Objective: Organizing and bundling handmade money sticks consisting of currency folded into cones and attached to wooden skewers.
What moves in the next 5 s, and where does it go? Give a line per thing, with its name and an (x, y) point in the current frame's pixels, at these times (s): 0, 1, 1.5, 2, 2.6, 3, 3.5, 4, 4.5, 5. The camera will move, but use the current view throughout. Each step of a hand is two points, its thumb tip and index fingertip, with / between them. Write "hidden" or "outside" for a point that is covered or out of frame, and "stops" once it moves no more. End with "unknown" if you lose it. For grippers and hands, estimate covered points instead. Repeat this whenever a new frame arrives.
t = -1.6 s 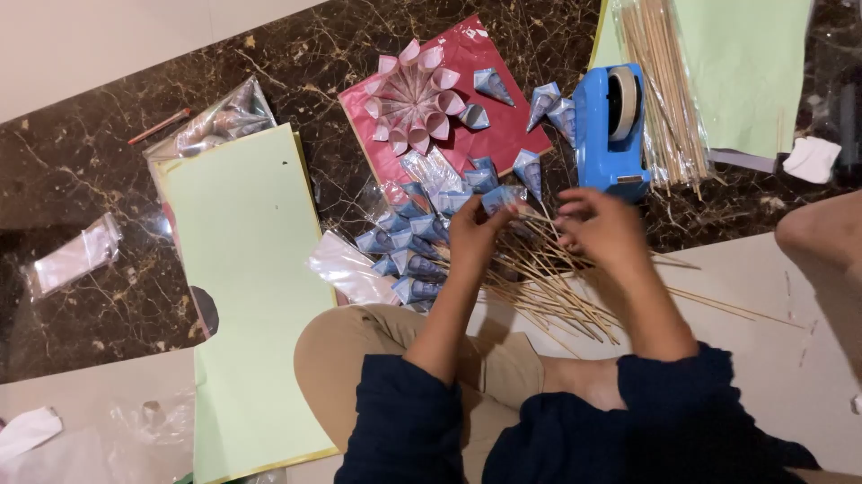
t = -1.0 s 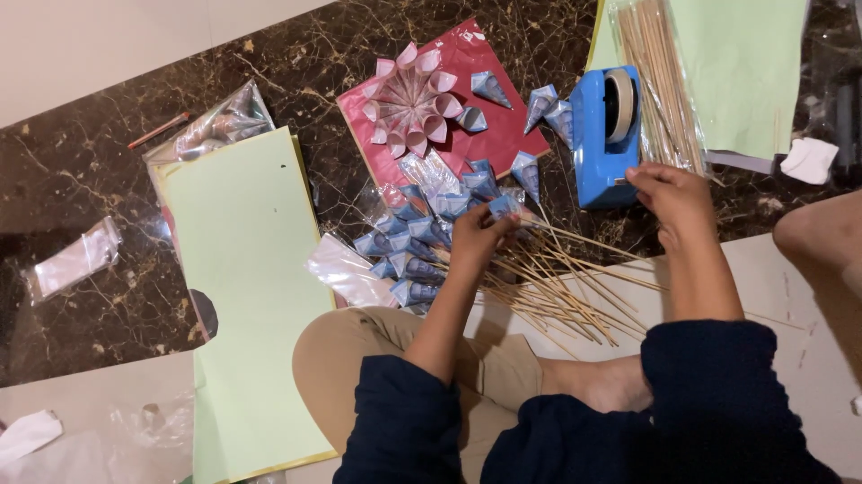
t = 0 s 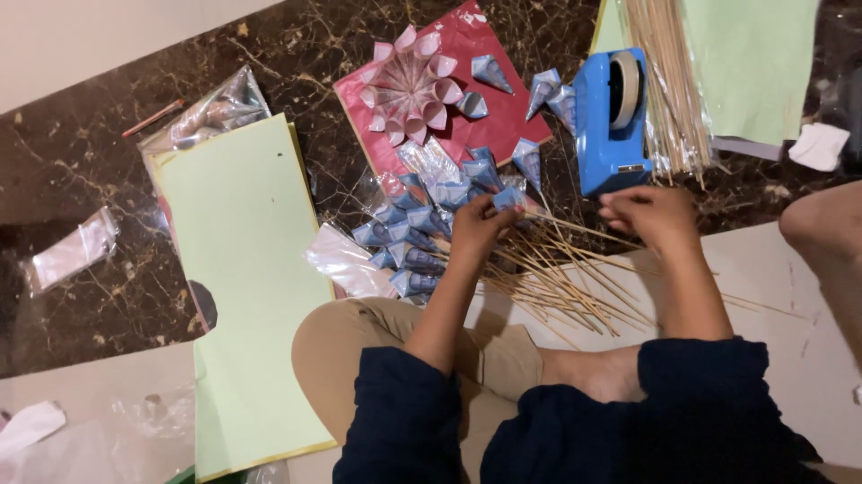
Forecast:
blue banknote cone on a wooden skewer: (510, 200) (511, 204) (511, 201) (487, 186) (453, 196) (447, 185) (447, 185) (447, 185) hidden hidden
blue banknote cone: (563, 105) (563, 105) (563, 105) (563, 105) (563, 105) (563, 105) (563, 105) (566, 91) (537, 165) (491, 184)
wooden skewer: (721, 294) (721, 294) (721, 294) (721, 294) (721, 294) (645, 268) (591, 201) (588, 149) (535, 114) (562, 169)
left hand: (516, 214)/(512, 207) (518, 217)/(516, 203) (518, 210)/(515, 198) (504, 192)/(488, 180) (439, 183)/(422, 185) (443, 188)/(418, 181) (427, 174)/(412, 165) (439, 174)/(424, 164) (505, 186)/(475, 154) (494, 185)/(479, 190)
right hand: (613, 205)/(609, 199) (531, 215)/(560, 191) (527, 208)/(533, 190) (548, 231)/(539, 196) (626, 271)/(632, 266) (640, 275)/(646, 266) (599, 221)/(594, 224) (554, 117)/(556, 93) (533, 197)/(549, 161) (562, 185)/(548, 180)

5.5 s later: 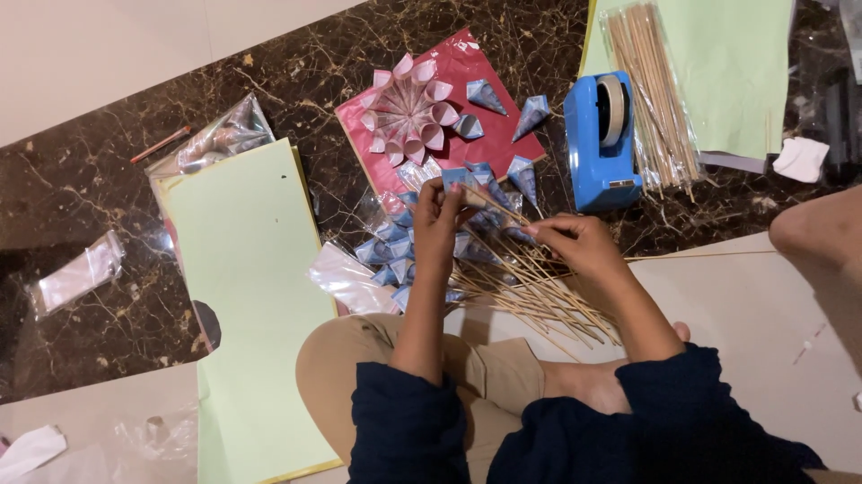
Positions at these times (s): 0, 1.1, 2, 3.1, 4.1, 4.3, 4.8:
blue banknote cone: (461, 186) (484, 189) (485, 193) stops
wooden skewer: (528, 226) (548, 233) (562, 240) (588, 266) (586, 267) (582, 266) (612, 265)
left hand: (456, 188)/(455, 186) (494, 204)/(484, 191) (494, 205)/(486, 198) (491, 211)/(488, 204) (495, 212)/(489, 204) (497, 207)/(488, 201) (488, 209)/(481, 205)
right hand: (532, 231)/(529, 225) (527, 226)/(525, 212) (523, 232)/(525, 213) (621, 167)/(627, 168) (621, 198)/(632, 194) (640, 202)/(637, 208) (519, 218)/(526, 210)

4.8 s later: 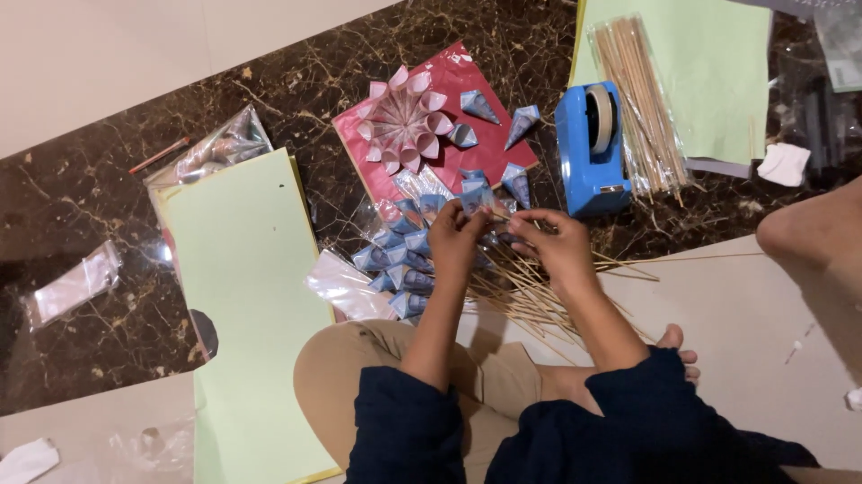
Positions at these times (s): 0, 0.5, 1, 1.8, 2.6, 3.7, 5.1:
blue banknote cone: (480, 203) (485, 205) (486, 206) (484, 204) (496, 208) (500, 210) (512, 218)
left hand: (482, 216)/(475, 212) (494, 211)/(488, 207) (491, 212)/(488, 209) (493, 212)/(486, 208) (505, 220)/(498, 213) (500, 216)/(498, 215) (503, 214)/(510, 221)
right hand: (512, 223)/(519, 216) (513, 220)/(518, 216) (513, 227)/(528, 203) (524, 229)/(531, 226) (523, 239)/(518, 217) (614, 173)/(619, 170) (563, 221)/(567, 218)

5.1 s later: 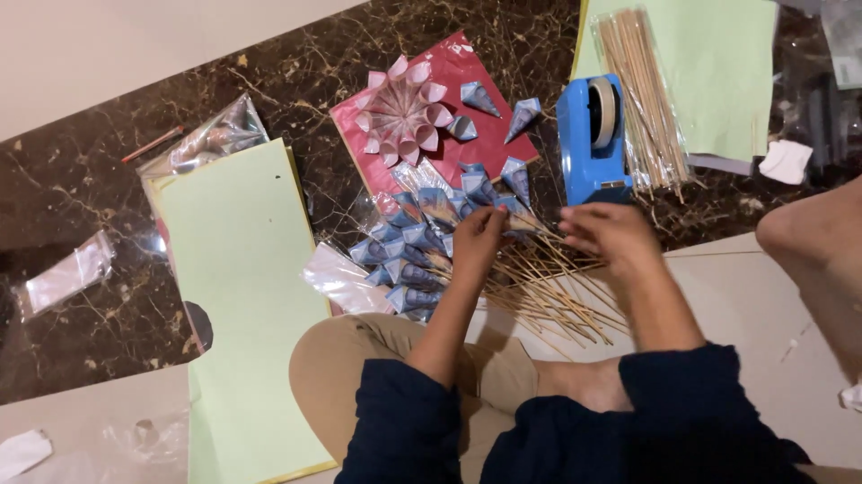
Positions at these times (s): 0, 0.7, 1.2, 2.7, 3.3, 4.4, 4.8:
blue banknote cone: (524, 117) (524, 117) (524, 117) (524, 117) (518, 121) (492, 197) (490, 195)
wooden skewer: (680, 255) (680, 255) (680, 255) (519, 133) (524, 105) (557, 204) (589, 224)
left hand: (503, 207)/(509, 214) (512, 212)/(520, 220) (510, 208)/(518, 216) (456, 213)/(460, 197) (466, 193)/(463, 177) (500, 201)/(489, 197) (493, 201)/(490, 196)
right hand: (564, 216)/(567, 213) (529, 216)/(531, 211) (527, 216)/(527, 209) (515, 150)/(521, 151) (497, 133)/(524, 131) (545, 191)/(527, 180) (526, 212)/(527, 201)

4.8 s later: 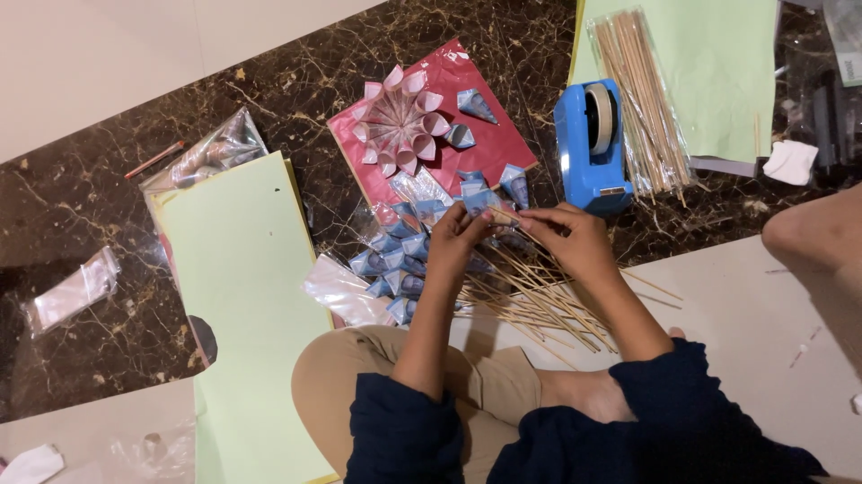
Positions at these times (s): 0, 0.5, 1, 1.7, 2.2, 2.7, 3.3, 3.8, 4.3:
left hand: (491, 212)/(487, 207) (490, 218)/(486, 210) (493, 223)/(490, 208) (489, 220)/(486, 211) (482, 220)/(479, 215) (482, 223)/(478, 222) (481, 219)/(476, 226) (486, 218)/(455, 233) (478, 220)/(473, 222)
right hand: (524, 223)/(525, 211) (521, 225)/(523, 218) (521, 228)/(524, 221) (520, 228)/(522, 228) (529, 234)/(527, 223) (529, 232)/(527, 221) (612, 179)/(619, 177) (621, 199)/(625, 198) (615, 207)/(625, 200)

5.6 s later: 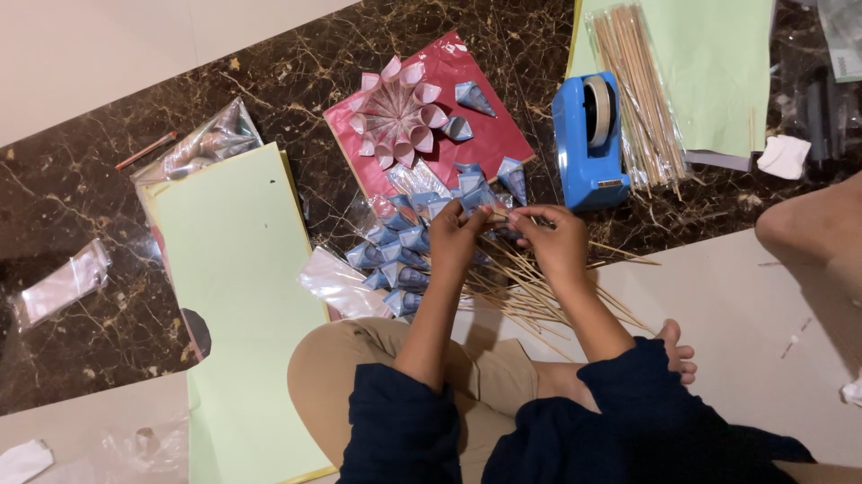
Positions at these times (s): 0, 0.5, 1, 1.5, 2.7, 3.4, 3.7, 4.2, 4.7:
blue banknote cone: (481, 203) (480, 201) (484, 204) (489, 206) (501, 212) stops
wooden skewer: (593, 243) (592, 239) (589, 249) (578, 240) (582, 240) (605, 246) (605, 247) (605, 247) (607, 254)
left hand: (478, 213)/(473, 210) (480, 211)/(476, 209) (482, 217)/(477, 209) (487, 218)/(486, 212) (501, 219)/(496, 215) (498, 211)/(503, 217) stops
right hand: (514, 219)/(520, 210) (512, 225)/(514, 215) (517, 238)/(510, 216) (606, 168)/(611, 170) (611, 216)/(614, 214) (525, 220)/(543, 190) (525, 222)/(540, 219) (521, 223)/(520, 211) (523, 225)/(518, 209)

